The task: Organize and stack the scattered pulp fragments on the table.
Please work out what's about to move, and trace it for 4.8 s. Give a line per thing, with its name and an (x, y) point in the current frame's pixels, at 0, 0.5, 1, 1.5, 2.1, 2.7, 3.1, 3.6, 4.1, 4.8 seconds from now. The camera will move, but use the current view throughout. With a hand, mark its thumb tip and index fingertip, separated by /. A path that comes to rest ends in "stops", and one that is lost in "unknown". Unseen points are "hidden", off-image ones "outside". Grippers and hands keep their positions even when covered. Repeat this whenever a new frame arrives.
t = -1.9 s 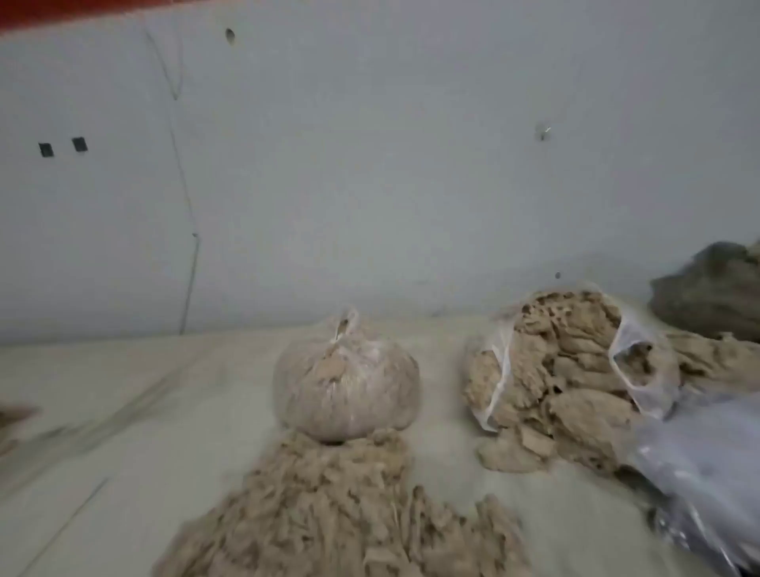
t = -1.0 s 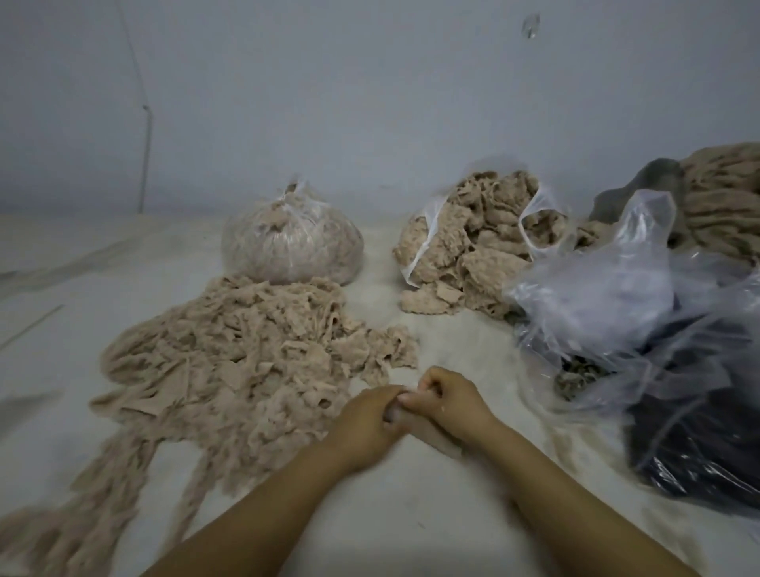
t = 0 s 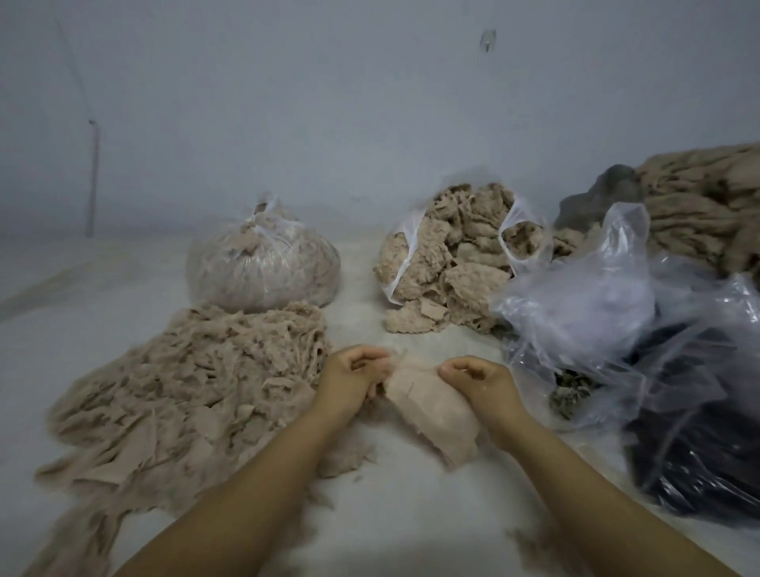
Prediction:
beige fuzzy fragment: (432, 408) (422, 398) (418, 404) (429, 405) (428, 398) (429, 387) (423, 385) (412, 391) (412, 391) (416, 382)
left hand: (381, 362)/(386, 358) (375, 375)/(386, 375) (395, 388)/(389, 381) (362, 371)/(363, 371) (402, 394)/(411, 383) (373, 355)/(383, 362) (373, 361)/(386, 350) (368, 370)/(374, 367) (383, 375)/(384, 372) (407, 370)/(386, 385)
right hand: (438, 369)/(437, 370) (426, 396)/(431, 398) (421, 395)/(421, 395) (431, 396)/(425, 396) (427, 416)/(436, 377) (426, 417)/(427, 406) (427, 395)/(418, 376) (445, 410)/(414, 388) (451, 412)/(420, 392) (407, 374)/(421, 379)

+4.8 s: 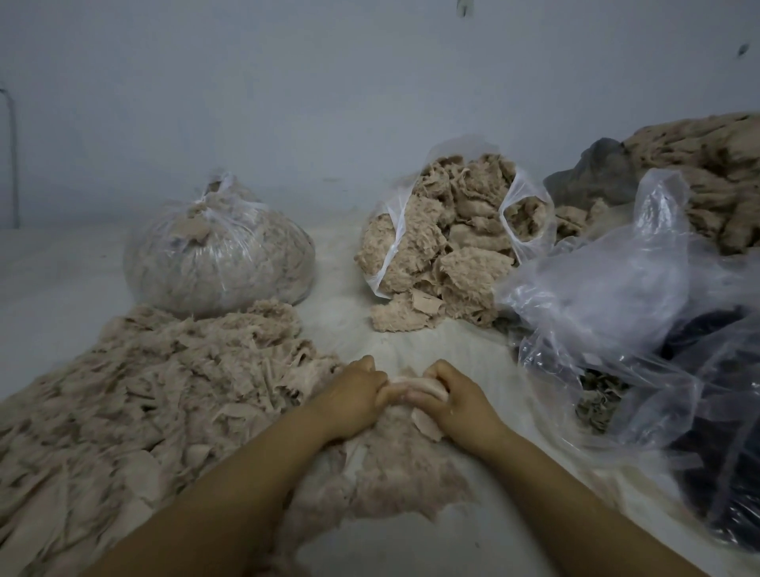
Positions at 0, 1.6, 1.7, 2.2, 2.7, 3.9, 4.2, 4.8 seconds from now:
beige fuzzy fragment: (417, 397) (401, 406) (406, 395) (418, 400) (413, 392) hidden hidden hidden
beige fuzzy fragment: (406, 473) (406, 473) (406, 473) (406, 473) (391, 503) (370, 426) (379, 402) (394, 434)
left hand: (404, 382)/(380, 401) (330, 358)/(322, 365) (356, 378)/(348, 372) (384, 388)/(386, 401) (326, 431)/(344, 437) (332, 398)/(345, 390) (361, 414)/(359, 396) (350, 393)/(352, 425)
right hand: (405, 388)/(422, 393) (394, 389)/(405, 406) (402, 379)/(412, 390) (431, 362)/(450, 368) (391, 428)/(409, 435) (403, 387)/(394, 366) (404, 409)/(395, 371) (415, 358)/(415, 370)

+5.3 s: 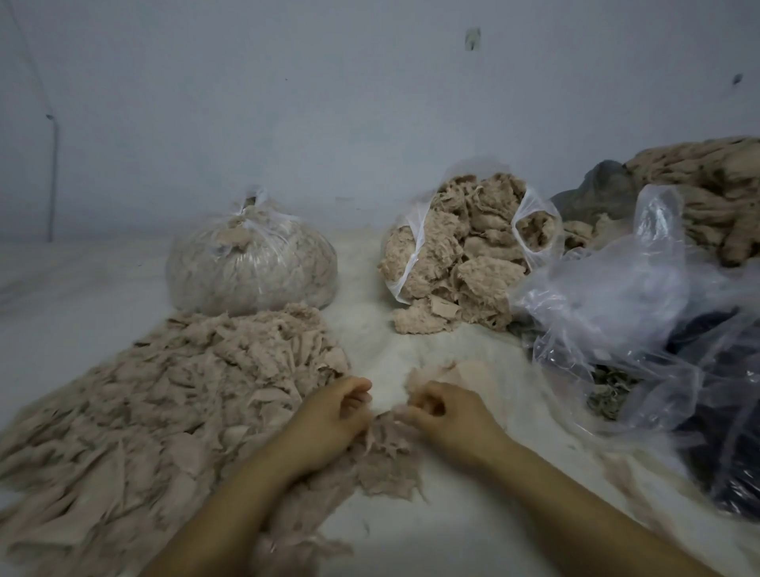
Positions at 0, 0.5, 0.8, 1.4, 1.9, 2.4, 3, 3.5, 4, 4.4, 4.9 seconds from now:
beige fuzzy fragment: (387, 458) (408, 445) (394, 431) (409, 401) (417, 397) (432, 417) (446, 398) (473, 394) stops
beige fuzzy fragment: hidden hidden hidden hidden hidden hidden (350, 490) (350, 469) (372, 464) (401, 425) (407, 450)
left hand: (372, 406)/(372, 380) (401, 417)/(391, 386) (383, 409)/(380, 418) (372, 393)/(379, 399) (397, 392)/(403, 390) (401, 406)/(398, 397) (358, 449)/(355, 441) (357, 420)/(345, 438) (348, 411)/(345, 437) (356, 429)/(361, 440) (395, 408)/(402, 409)
right hand: (390, 409)/(409, 414) (412, 395)/(407, 413) (426, 389)/(426, 414) (439, 370)/(434, 396) (426, 391)/(418, 402) (429, 391)/(432, 396) (444, 370)/(455, 355) (370, 443)/(380, 441) (401, 424)/(406, 410) (444, 401)/(441, 393) (399, 410)/(399, 398)

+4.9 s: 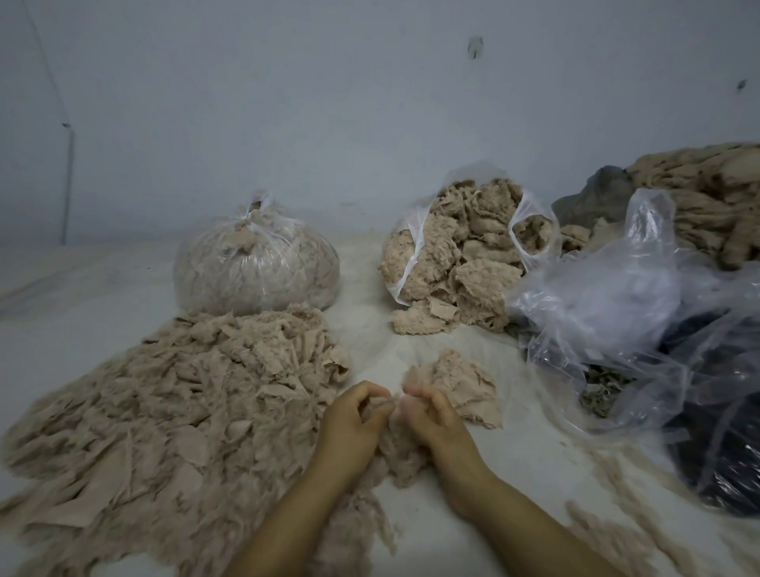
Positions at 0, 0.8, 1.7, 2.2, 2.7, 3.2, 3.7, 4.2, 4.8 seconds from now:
beige fuzzy fragment: (401, 443) (391, 429) (389, 428) (396, 420) (410, 376) (441, 391) (452, 379) stops
beige fuzzy fragment: hidden hidden hidden hidden hidden hidden (355, 475) (345, 471) (374, 443)
left hand: (391, 403)/(397, 404) (355, 400)/(368, 392) (368, 391)/(375, 392) (358, 388)/(373, 398) (407, 381)/(401, 383) (351, 390)/(357, 403) (342, 441)/(353, 432) (328, 430)/(337, 424) (380, 403)/(368, 387)
right hand: (393, 403)/(394, 394) (424, 394)/(421, 420) (396, 404)/(403, 416) (420, 382)/(415, 391) (425, 339)/(418, 345) (461, 360)/(475, 348) (387, 423)/(386, 397) (375, 437)/(370, 425) (379, 392)/(385, 406)

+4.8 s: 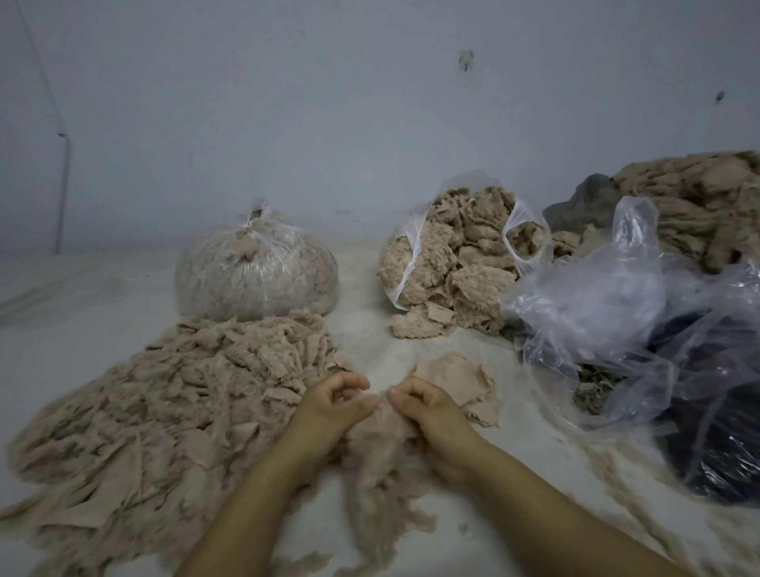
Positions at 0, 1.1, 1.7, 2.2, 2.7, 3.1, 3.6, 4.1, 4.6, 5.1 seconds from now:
beige fuzzy fragment: (380, 440) (346, 424) (373, 438) (379, 437) (433, 386) (445, 390) stops
beige fuzzy fragment: hidden (389, 523) (389, 523) (389, 523) (389, 523) (394, 506) (391, 507) (379, 457) (319, 412) (379, 425)
left hand: (384, 402)/(372, 388) (350, 388)/(362, 390) (357, 393)/(363, 411) (329, 380)/(342, 396) (366, 407)/(365, 403) (399, 459)/(392, 422) (400, 491)/(396, 476) (384, 425)/(379, 426) (320, 387)/(328, 380) (373, 396)/(373, 395)
right hand: (383, 391)/(389, 405) (371, 415)/(361, 413) (387, 398)/(381, 400) (386, 388)/(386, 409) (451, 360)/(455, 352) (394, 404)/(405, 416) (379, 462)/(404, 459) (381, 409)/(397, 418) (376, 422)/(397, 436) (403, 387)/(390, 417)

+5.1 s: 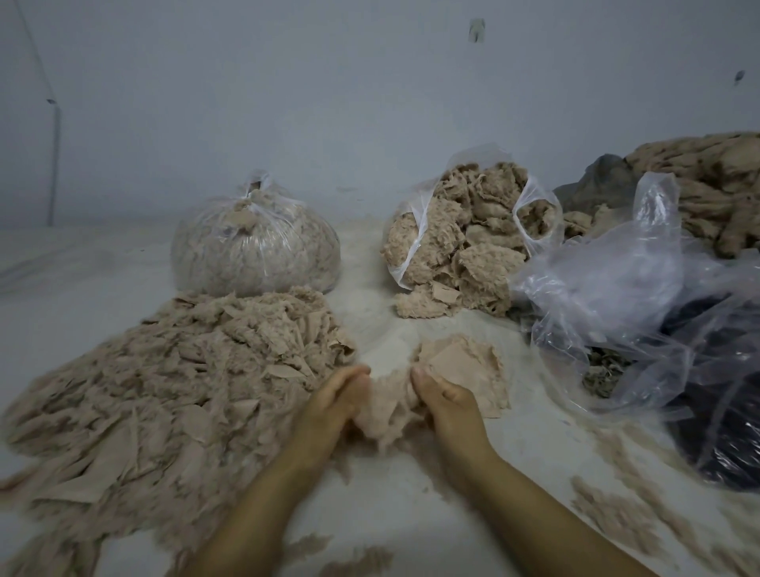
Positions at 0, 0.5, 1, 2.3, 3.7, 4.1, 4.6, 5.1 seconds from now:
beige fuzzy fragment: (386, 407) (384, 427) (396, 433) (416, 410) (444, 358) (460, 352) stops
beige fuzzy fragment: hidden hidden hidden hidden (295, 413) (285, 447) (314, 440) (317, 451)
left hand: (379, 377)/(378, 376) (390, 403)/(387, 384) (399, 401)/(379, 361) (314, 353)/(326, 381) (297, 428)/(298, 390) (284, 455)/(296, 444) (297, 387)/(306, 410) (287, 465)/(300, 444)
right hand: (410, 368)/(395, 398) (398, 376)/(395, 409) (398, 358)/(392, 375) (434, 336)/(427, 349) (420, 391)/(434, 377) (348, 354)/(349, 321) (334, 402)/(339, 386) (339, 429)/(349, 441)

